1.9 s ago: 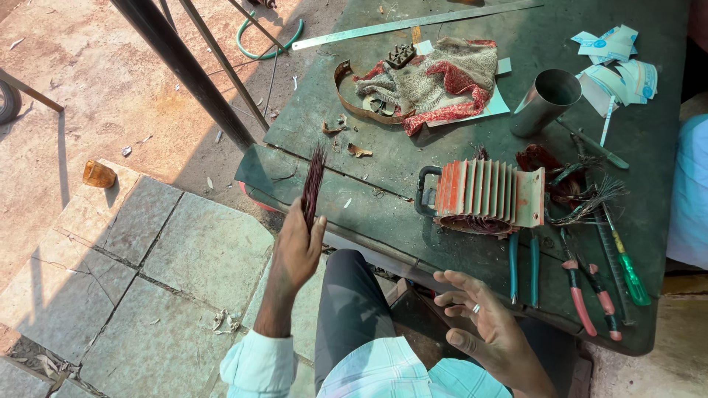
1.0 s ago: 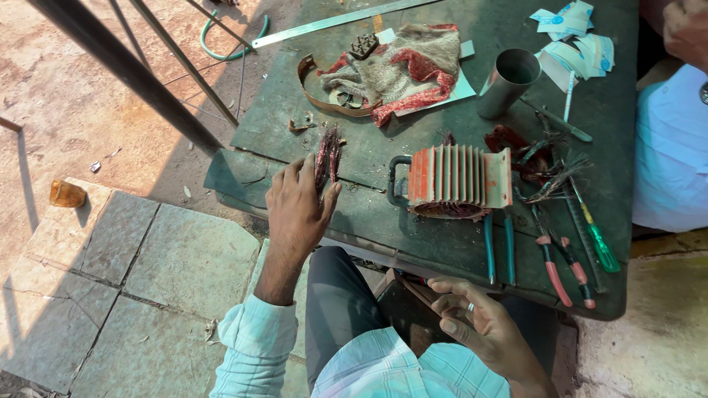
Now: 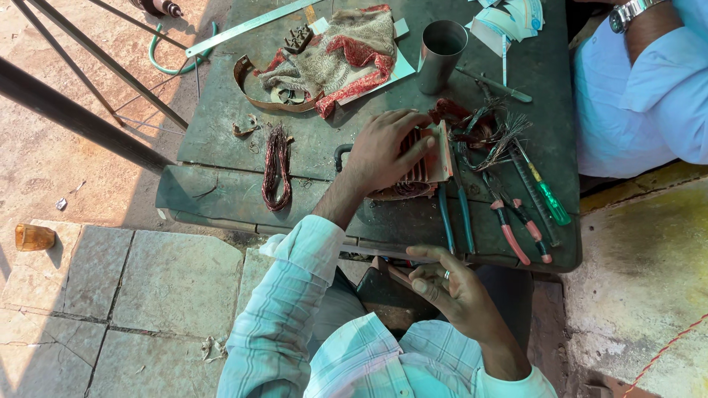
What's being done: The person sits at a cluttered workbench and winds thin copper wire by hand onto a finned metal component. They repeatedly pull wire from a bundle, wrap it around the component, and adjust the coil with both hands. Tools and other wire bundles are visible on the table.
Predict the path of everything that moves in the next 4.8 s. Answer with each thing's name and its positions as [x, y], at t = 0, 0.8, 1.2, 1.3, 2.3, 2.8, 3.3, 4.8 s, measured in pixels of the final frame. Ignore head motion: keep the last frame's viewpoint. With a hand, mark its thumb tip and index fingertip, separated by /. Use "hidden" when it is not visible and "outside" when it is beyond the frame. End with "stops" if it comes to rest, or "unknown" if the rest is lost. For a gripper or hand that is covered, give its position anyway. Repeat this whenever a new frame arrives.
red finned motor housing: [418, 161] [393, 160] [389, 157] [383, 158] [366, 166] [361, 165] [361, 162] [401, 171]
left hand: [429, 144]/[427, 121] [395, 113]/[406, 113] [397, 109]/[406, 115] [393, 109]/[403, 114] [377, 116]/[386, 121] [375, 115]/[382, 119] [370, 110]/[378, 114] [391, 126]/[396, 124]
right hand: [415, 285]/[411, 256] [406, 291]/[399, 259] [399, 297]/[390, 266] [405, 296]/[394, 266] [424, 294]/[411, 265] [424, 301]/[407, 272] [422, 297]/[405, 271] [348, 212]/[364, 198]

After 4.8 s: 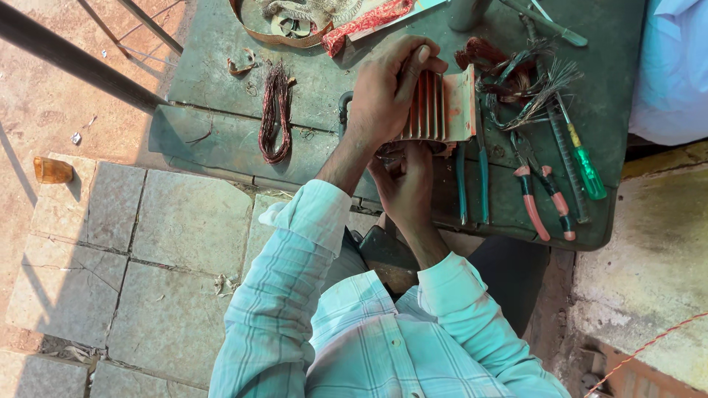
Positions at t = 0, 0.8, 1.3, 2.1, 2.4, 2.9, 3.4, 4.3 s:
red finned motor housing: [429, 109] [407, 92] [420, 92] [421, 96] stops
left hand: [423, 51]/[428, 50] [401, 9]/[409, 14] [416, 24]/[423, 27] [418, 28]/[426, 28] [420, 29]/[428, 30] stops
right hand: [366, 157]/[385, 142] [392, 147]/[479, 102] [374, 131]/[465, 72] [391, 132]/[472, 71] [386, 126]/[466, 73] [388, 130]/[455, 77] [390, 154]/[480, 83] [404, 135]/[453, 90]

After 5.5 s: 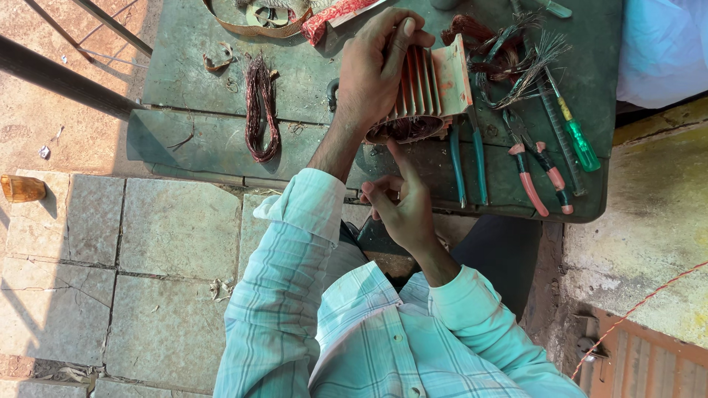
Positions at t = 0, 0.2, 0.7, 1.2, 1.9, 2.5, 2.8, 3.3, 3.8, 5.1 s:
red finned motor housing: [416, 91] [417, 89] [417, 89] [417, 90] [411, 82] [407, 77] [409, 82] [423, 92] [423, 91] [435, 81]
left hand: [408, 24]/[415, 22] [409, 23]/[418, 20] [409, 24]/[417, 20] [410, 27]/[419, 23] [403, 9]/[411, 9] [393, 3]/[402, 6] [398, 7]/[407, 9] [417, 31]/[423, 24] [417, 30]/[423, 26] [457, 28]/[451, 15]
right hand: [364, 187]/[391, 139] [362, 187]/[385, 141] [366, 183]/[384, 139] [379, 165]/[386, 131] [364, 161]/[378, 124] [323, 186]/[369, 121] [341, 192]/[378, 127] [396, 183]/[421, 136] [392, 166]/[393, 135] [405, 161]/[400, 188]

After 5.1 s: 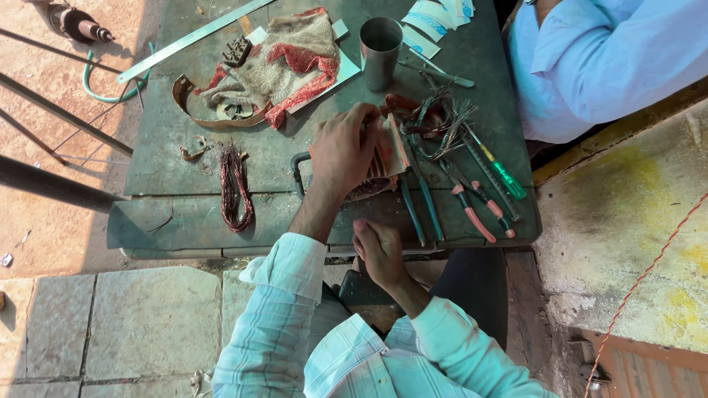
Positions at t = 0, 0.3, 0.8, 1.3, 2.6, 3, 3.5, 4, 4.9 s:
red finned motor housing: [374, 158] [358, 166] [358, 166] [358, 166] [367, 168] [363, 164] [347, 173] stops
thin loose copper wire strands: hidden [445, 236] [327, 258] [286, 244] [382, 226] [388, 216] [397, 200] [364, 215] [301, 205]
left hand: [378, 121]/[373, 114] [352, 174]/[354, 169] [322, 267]/[329, 262] [303, 266]/[314, 266] [351, 152]/[352, 149] [340, 136]/[343, 137] [366, 209]/[385, 201] [354, 220]/[374, 227] [296, 220]/[317, 233]
right hand: [361, 223]/[362, 246] [437, 274]/[430, 290] [345, 272]/[325, 267] [354, 211]/[354, 207] [397, 240]/[391, 255] [444, 283]/[438, 287] [389, 238]/[385, 221] [381, 250]/[377, 233] [383, 232]/[391, 210]

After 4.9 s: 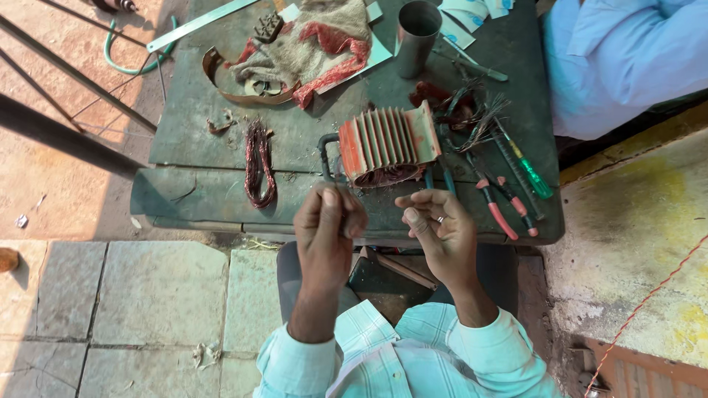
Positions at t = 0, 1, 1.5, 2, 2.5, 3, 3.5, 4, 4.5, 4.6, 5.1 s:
thin loose copper wire strands: [335, 180] hidden hidden [419, 178] [405, 184] [412, 187] [388, 183] [383, 182] [346, 117] [357, 95] hidden
left hand: [329, 195]/[348, 210] [401, 130]/[395, 129] [381, 120]/[385, 129] [402, 182]/[426, 187] [396, 190]/[412, 203] [410, 201]/[429, 202] [376, 196]/[394, 208] [366, 202]/[376, 230] [342, 142]/[352, 164] [357, 118]/[361, 139] [394, 121]/[384, 142]
right hand: [408, 216]/[415, 196] [381, 197]/[376, 206] [452, 248]/[437, 254] [447, 205]/[449, 202] [416, 213]/[421, 206] [431, 216]/[433, 207] [422, 223]/[427, 213] [410, 216]/[416, 204] [368, 197]/[373, 178] [366, 190]/[369, 181] [378, 191]/[376, 186]

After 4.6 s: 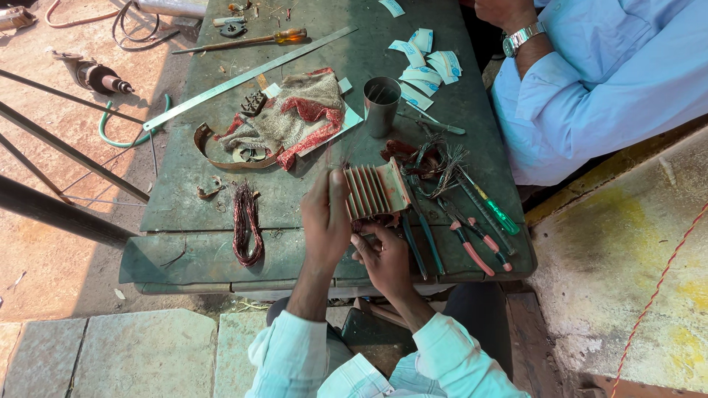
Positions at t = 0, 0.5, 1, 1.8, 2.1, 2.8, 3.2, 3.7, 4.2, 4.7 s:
red finned motor housing: [368, 196] [377, 197] [381, 197] [372, 198] [365, 201] [365, 201] [365, 201] [365, 201] [366, 205] [369, 229]
thin loose copper wire strands: [335, 157] hidden hidden [338, 172] [390, 237] [354, 241] [277, 248] [277, 245] [281, 244] [294, 239]
left hand: [336, 177]/[342, 194] [371, 177]/[363, 195] [373, 179]/[365, 196] [336, 182]/[351, 204] [387, 250]/[405, 256] [338, 261]/[356, 272] [273, 282]/[298, 295] [274, 283]/[301, 296] [278, 280]/[302, 294] [294, 273]/[313, 287]
right hand: [353, 239]/[355, 230] [364, 239]/[362, 234] [372, 244]/[367, 241] [470, 294]/[471, 286] [401, 273]/[405, 265] [405, 278]/[412, 262] [372, 254]/[374, 240] [365, 241]/[364, 240] [378, 257]/[375, 261] [398, 286]/[392, 291]

